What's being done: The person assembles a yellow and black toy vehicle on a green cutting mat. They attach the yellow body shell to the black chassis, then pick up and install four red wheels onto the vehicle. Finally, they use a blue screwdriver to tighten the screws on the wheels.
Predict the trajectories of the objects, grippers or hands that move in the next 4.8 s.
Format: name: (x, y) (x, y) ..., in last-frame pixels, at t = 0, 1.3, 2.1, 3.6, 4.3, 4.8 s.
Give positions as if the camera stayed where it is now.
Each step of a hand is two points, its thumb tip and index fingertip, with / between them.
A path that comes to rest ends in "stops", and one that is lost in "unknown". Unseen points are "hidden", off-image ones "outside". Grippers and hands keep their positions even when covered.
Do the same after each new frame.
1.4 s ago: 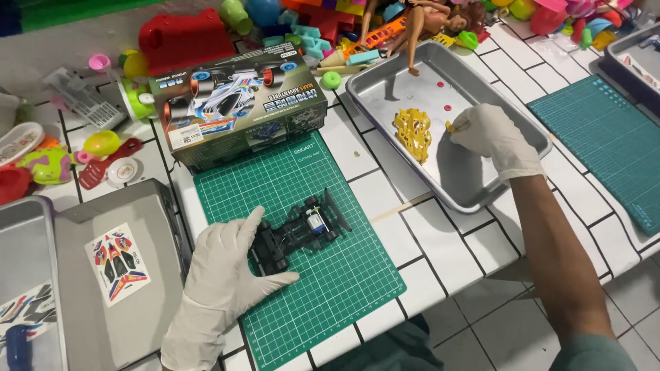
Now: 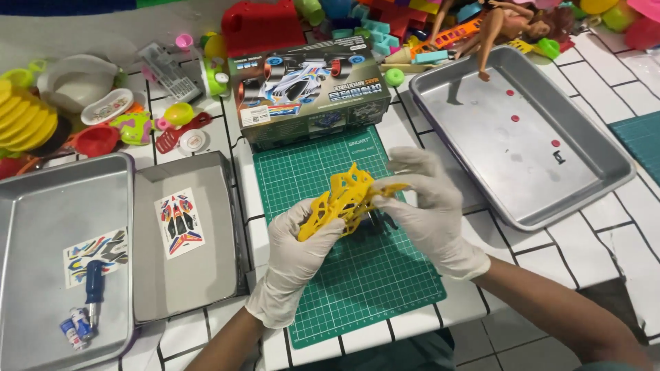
yellow car body shell: (338, 203) (349, 236) (358, 261) (367, 293) (342, 268) (347, 208)
small yellow spoiler: (390, 189) (359, 246) (364, 271) (372, 281) (365, 265) (369, 199)
left hand: (349, 219)/(337, 201) (349, 237)/(347, 210) (356, 256)/(356, 238) (360, 278)/(362, 269) (359, 250)/(336, 180) (327, 274)/(294, 195)
right hand: (367, 195)/(378, 180) (380, 243)/(375, 228) (386, 276)/(379, 255) (371, 284)/(365, 261) (368, 273)/(344, 238) (370, 221)/(350, 190)

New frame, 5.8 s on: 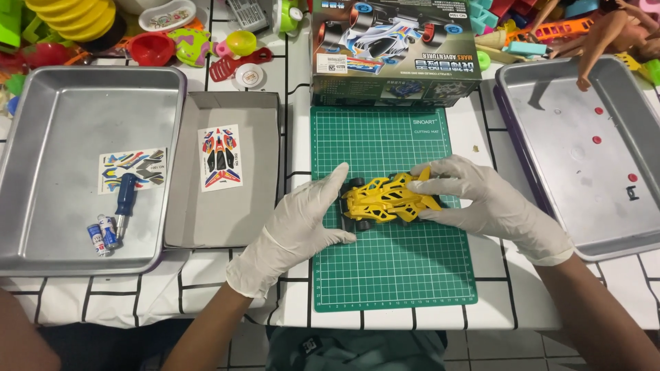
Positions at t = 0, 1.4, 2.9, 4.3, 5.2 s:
black toy car chassis: (384, 204) (433, 202) (427, 191) (424, 203) (412, 188)
yellow car body shell: (384, 199) (430, 224) (426, 209) (420, 220) (397, 196)
small yellow spoiler: (426, 193) (425, 234) (423, 218) (425, 232) (420, 200)
small black clip: (632, 193) (632, 193) (456, 213) hidden hidden
left hand: (351, 245)/(346, 167) (433, 211)/(439, 187) (419, 196)/(419, 177) (420, 218)/(420, 193) (412, 220)/(403, 158)
right hand: (422, 213)/(409, 185) (441, 220)/(448, 199) (463, 226)/(472, 215) (451, 222)/(471, 166) (538, 171)/(557, 143)

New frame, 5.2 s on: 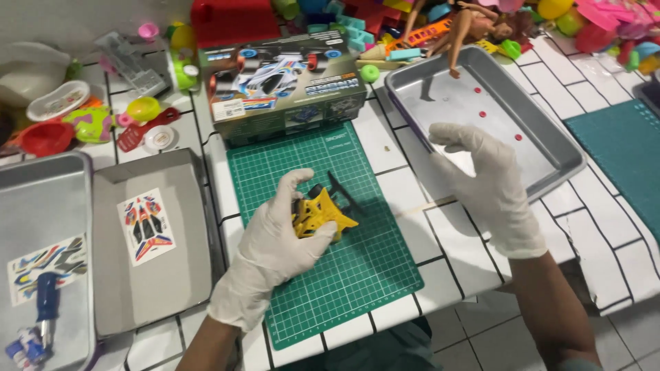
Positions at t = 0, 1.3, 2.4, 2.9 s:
black toy car chassis: (322, 204) (332, 227) (348, 228) (328, 225)
yellow car body shell: (315, 214) (323, 228) (338, 228) (317, 224)
small yellow spoiler: (336, 212) (346, 221) (357, 228) (333, 227)
small red wheel: (518, 137) hidden (371, 198) hidden
left hand: (333, 233)/(310, 179) (323, 259)/(321, 197) (342, 250)/(334, 203) (324, 239)/(308, 199)
right hand: (429, 157)/(433, 131) (528, 122)/(517, 124) (379, 215)/(364, 189) (369, 208)/(360, 192)

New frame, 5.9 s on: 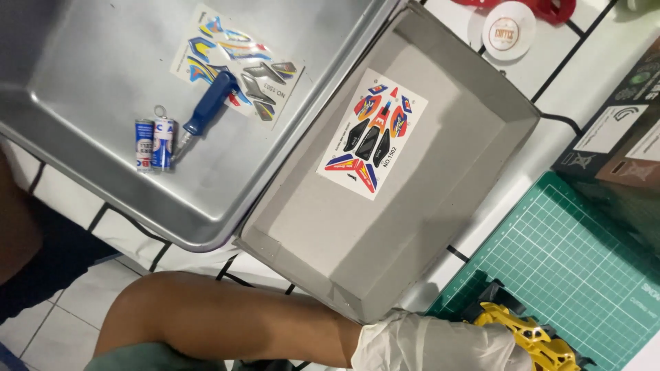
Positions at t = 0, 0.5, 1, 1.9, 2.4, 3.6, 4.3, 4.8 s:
black toy car chassis: (516, 319) (544, 345) outside (521, 328) (457, 268) outside outside outside
yellow car body shell: (528, 338) (544, 358) outside (518, 327) (450, 272) outside (537, 370) outside
small yellow spoiler: hidden hidden outside (529, 323) (456, 268) outside outside outside
small red wheel: hidden hidden hidden hidden hidden outside (602, 369) outside
left hand: (500, 361)/(534, 356) (526, 348)/(542, 320) outside/(574, 337) (509, 357)/(536, 287) (442, 315)/(443, 262) outside/(580, 362) outside/(576, 359) outside/(583, 367)

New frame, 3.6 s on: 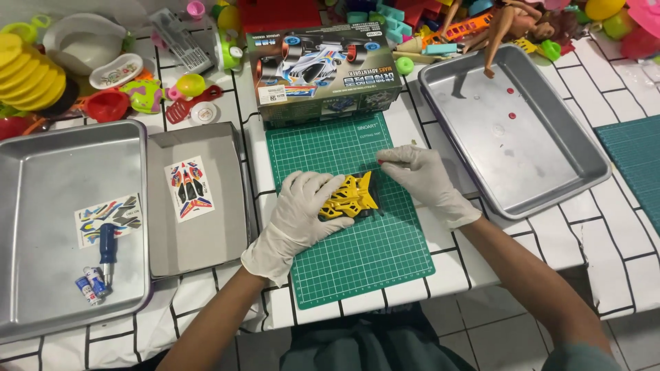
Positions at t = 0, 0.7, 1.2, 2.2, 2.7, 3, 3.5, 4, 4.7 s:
small red wheel: (381, 162) (374, 172) stops
small red wheel: (511, 115) (511, 115) (511, 115) (513, 120) hidden hidden hidden (379, 220) (383, 220)
right hand: (384, 169)/(376, 152) (375, 179)/(369, 168) (379, 184)/(372, 166) (519, 127)/(518, 118) (514, 117)/(511, 114) (488, 123)/(482, 119) (383, 215)/(375, 207) (384, 226)/(376, 213) (465, 152)/(470, 156)

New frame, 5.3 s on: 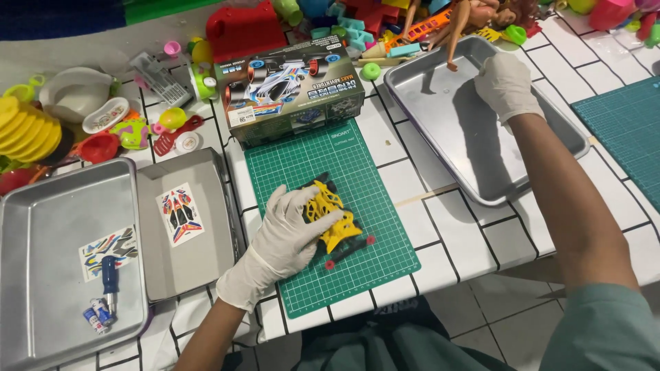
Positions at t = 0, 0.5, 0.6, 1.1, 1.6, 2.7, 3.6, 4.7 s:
black toy car chassis: (332, 222) (323, 235) stops
yellow car body shell: (328, 213) (323, 226) stops
small yellow spoiler: (341, 234) (326, 254) stops
small red wheel: (370, 240) (350, 274) stops
small red wheel: (330, 265) (301, 276) stops
left hand: (313, 238)/(338, 214) (270, 234)/(306, 203) (276, 224)/(296, 192) (321, 212)/(304, 174) (328, 218)/(299, 170) (328, 218)/(301, 173) (325, 211)/(302, 173) (324, 210)/(300, 173)
right hand: (484, 75)/(485, 77) (490, 69)/(499, 75) (487, 59)/(493, 75) (346, 185)/(337, 179) (344, 193)/(338, 187) (348, 194)/(339, 181) (479, 133)/(481, 112) (338, 190)/(331, 166)

